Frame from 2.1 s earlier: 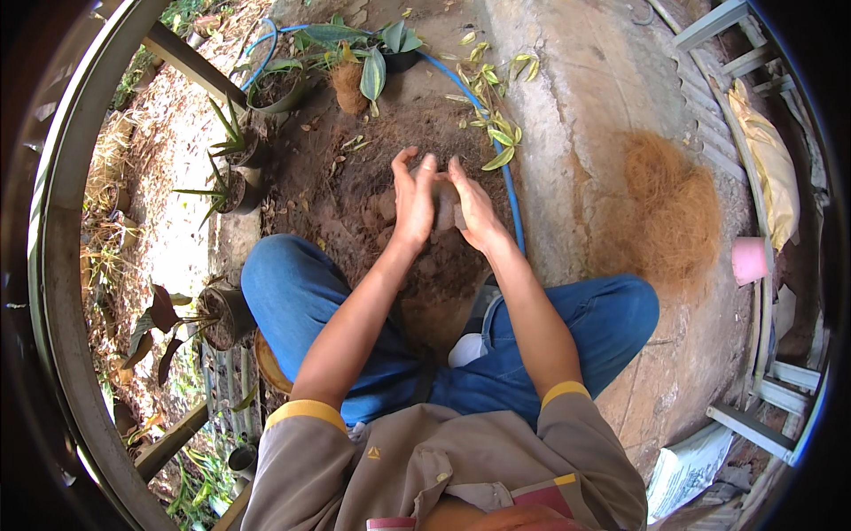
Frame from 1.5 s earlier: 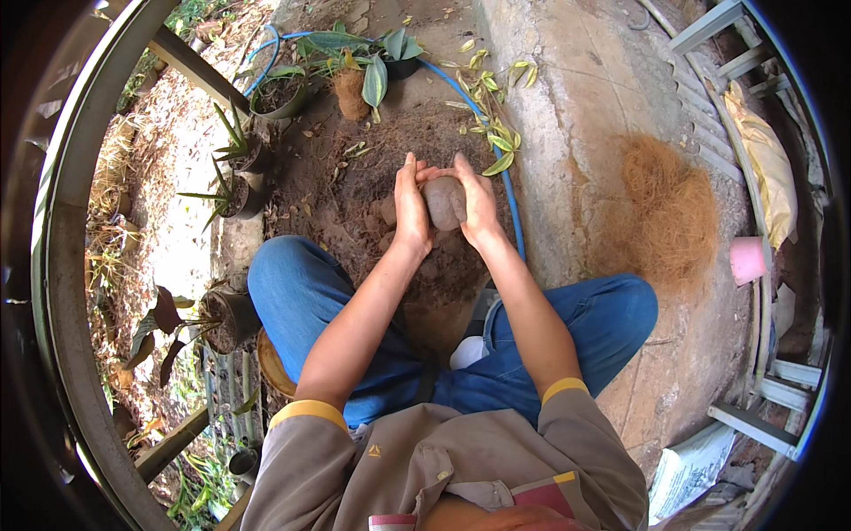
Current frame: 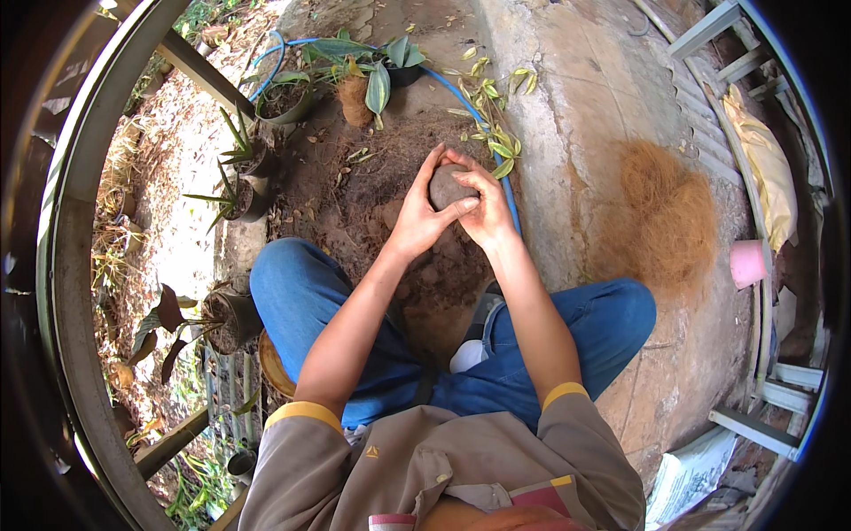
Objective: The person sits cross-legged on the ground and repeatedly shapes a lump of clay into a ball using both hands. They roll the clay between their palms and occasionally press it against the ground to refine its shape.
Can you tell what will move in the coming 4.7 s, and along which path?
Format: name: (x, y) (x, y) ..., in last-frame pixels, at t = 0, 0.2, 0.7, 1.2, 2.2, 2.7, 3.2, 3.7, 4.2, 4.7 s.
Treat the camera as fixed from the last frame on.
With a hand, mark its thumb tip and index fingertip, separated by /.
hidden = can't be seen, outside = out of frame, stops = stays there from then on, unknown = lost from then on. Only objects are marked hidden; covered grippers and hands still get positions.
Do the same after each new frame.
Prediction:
large brown clay ball: (452, 189) (449, 185) (440, 183) (440, 202) (444, 213) (444, 211) (450, 206) stops
left hand: (478, 207)/(441, 146) (467, 193)/(435, 143) (414, 154)/(430, 142) (402, 154)/(451, 171) (394, 162)/(428, 175) (380, 147)/(405, 138) (412, 153)/(436, 155) (392, 150)/(417, 158) (396, 160)/(462, 169) (383, 157)/(431, 158)
right hand: (464, 176)/(450, 157) (468, 170)/(451, 152) (443, 189)/(446, 145) (425, 200)/(426, 174) (431, 180)/(432, 188) (450, 164)/(431, 180) (455, 160)/(441, 176) (455, 170)/(436, 169) (471, 154)/(446, 184) (469, 153)/(444, 174)

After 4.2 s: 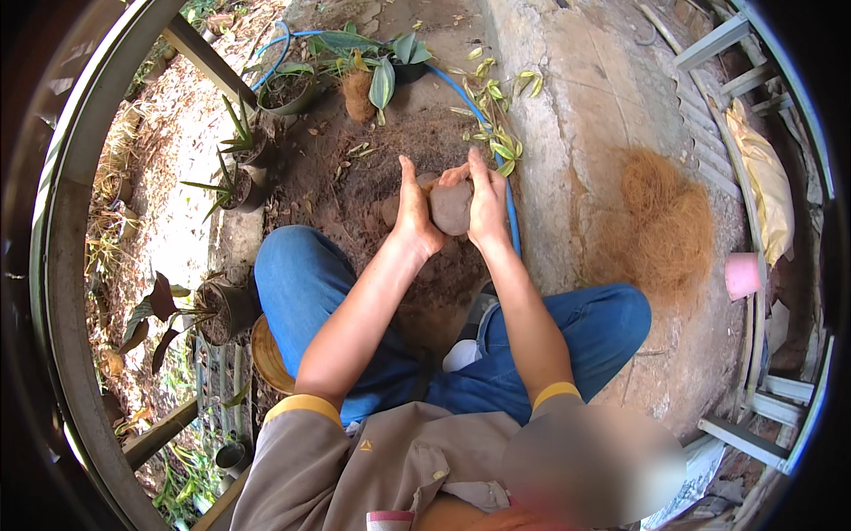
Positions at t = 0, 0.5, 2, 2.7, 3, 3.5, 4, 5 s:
large brown clay ball: (452, 207) (451, 201) (441, 211) (441, 201) (440, 209) (447, 209) (454, 200) (461, 186)
left hand: (398, 156)/(464, 168) (386, 152)/(433, 155) (390, 134)/(421, 141) (411, 152)/(447, 162) (392, 154)/(418, 162) (405, 151)/(426, 161) (437, 138)/(439, 143) (409, 138)/(444, 153)
right hand: (475, 153)/(447, 182) (472, 152)/(446, 172) (436, 182)/(426, 180) (453, 158)/(435, 165) (444, 162)/(434, 175) (450, 167)/(438, 177) (455, 158)/(443, 164) (504, 148)/(460, 161)

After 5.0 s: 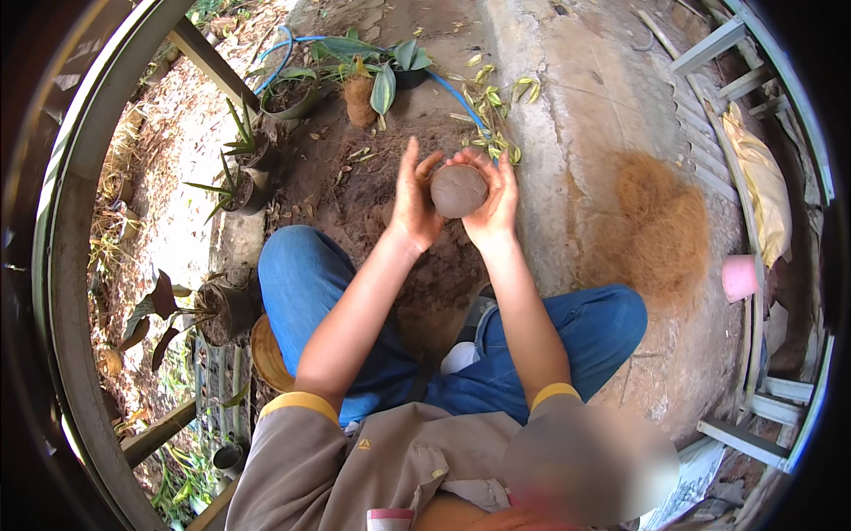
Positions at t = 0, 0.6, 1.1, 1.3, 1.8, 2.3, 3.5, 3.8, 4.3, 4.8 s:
large brown clay ball: (459, 190) (454, 205) (459, 203) (458, 213) (456, 218) hidden (447, 183) (453, 194) (450, 195) (447, 201)
left hand: (409, 143)/(443, 158) (400, 150)/(451, 163) (412, 152)/(435, 131) (446, 160)/(404, 116) (418, 153)/(436, 155) (399, 157)/(422, 161) (385, 141)/(428, 133) (388, 147)/(416, 149) (380, 134)/(422, 139) (373, 130)/(413, 130)
right hand: (501, 153)/(459, 165) (440, 184)/(432, 166) (477, 151)/(440, 164) (449, 174)/(436, 177) (445, 172)/(436, 181) (439, 167)/(433, 179) (491, 158)/(453, 156) (476, 160)/(444, 167) (465, 160)/(443, 164) (462, 165)/(443, 170)

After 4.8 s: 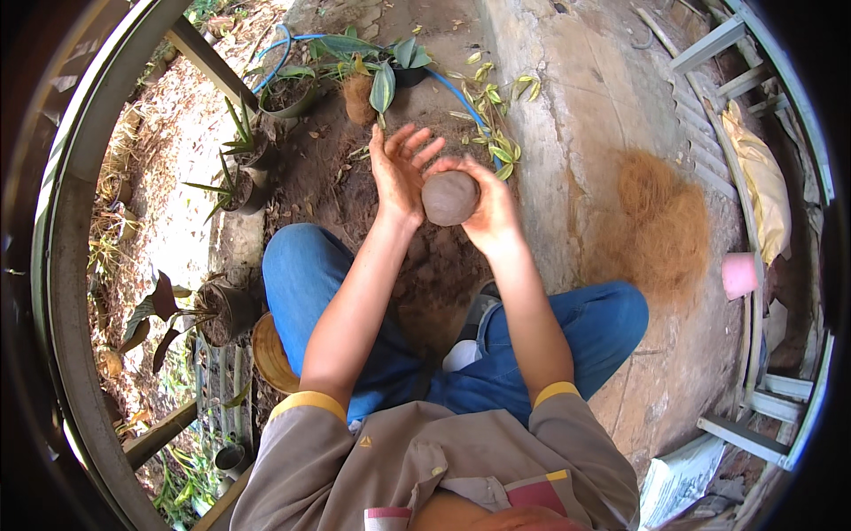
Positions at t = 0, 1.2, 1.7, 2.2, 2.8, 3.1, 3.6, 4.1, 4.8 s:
large brown clay ball: (449, 198) (452, 209) (455, 207) (470, 189) (467, 199) (470, 196) (451, 195) (449, 204) (441, 196)
left hand: (375, 127)/(415, 127) (382, 136)/(410, 140) (398, 146)/(442, 159) (491, 185)/(470, 152) (451, 153)/(474, 153) (432, 146)/(464, 148) (408, 139)/(463, 163) (407, 140)/(447, 152) (398, 134)/(425, 141)
right hand: (465, 162)/(445, 167) (456, 163)/(436, 181) (464, 160)/(443, 178) (536, 139)/(483, 136) (509, 141)/(467, 136) (512, 158)/(459, 148) (474, 150)/(444, 162) (449, 165)/(434, 170) (425, 183)/(425, 169)

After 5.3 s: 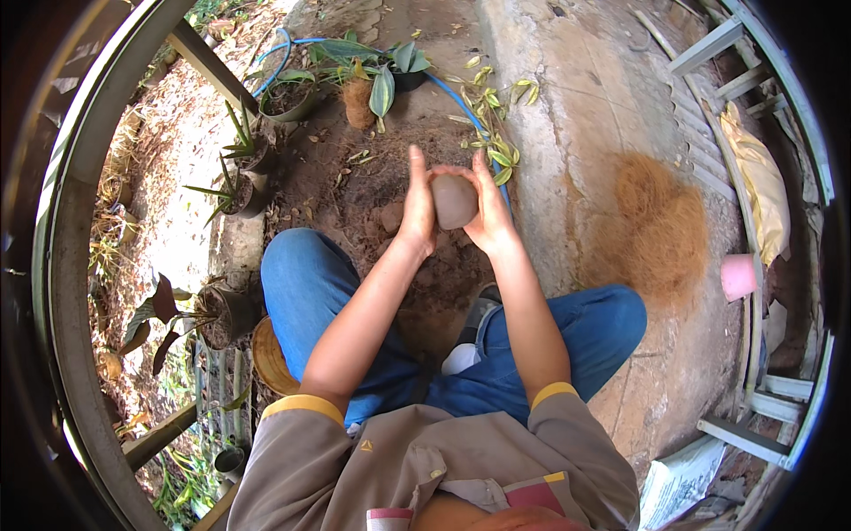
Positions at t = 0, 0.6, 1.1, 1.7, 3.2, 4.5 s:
large brown clay ball: (453, 200) (457, 192) (437, 208) (458, 194) (457, 207) (443, 205)
left hand: (412, 148)/(459, 167) (390, 150)/(446, 153) (377, 140)/(409, 149) (377, 137)/(427, 127) (415, 159)/(453, 165) (397, 163)/(447, 168)
right hand: (471, 156)/(441, 168) (467, 159)/(445, 168) (445, 171)/(436, 180) (481, 166)/(457, 165) (475, 151)/(448, 155) (454, 153)/(435, 171)

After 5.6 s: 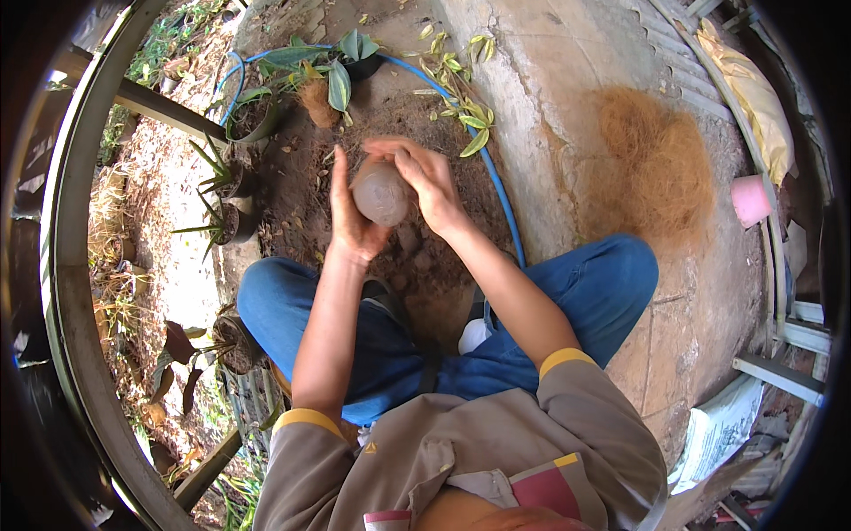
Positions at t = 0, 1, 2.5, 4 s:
large brown clay ball: (382, 194) (365, 174) (384, 174) (386, 179)
small clay lump: hidden (462, 214) (471, 191) (443, 174)
left hand: (331, 149)/(388, 143) (333, 160)/(362, 142) (356, 158)/(380, 150) (355, 161)/(383, 154)
right hand: (397, 154)/(369, 152) (464, 225)/(460, 200) (466, 163)/(458, 175) (452, 155)/(439, 156)

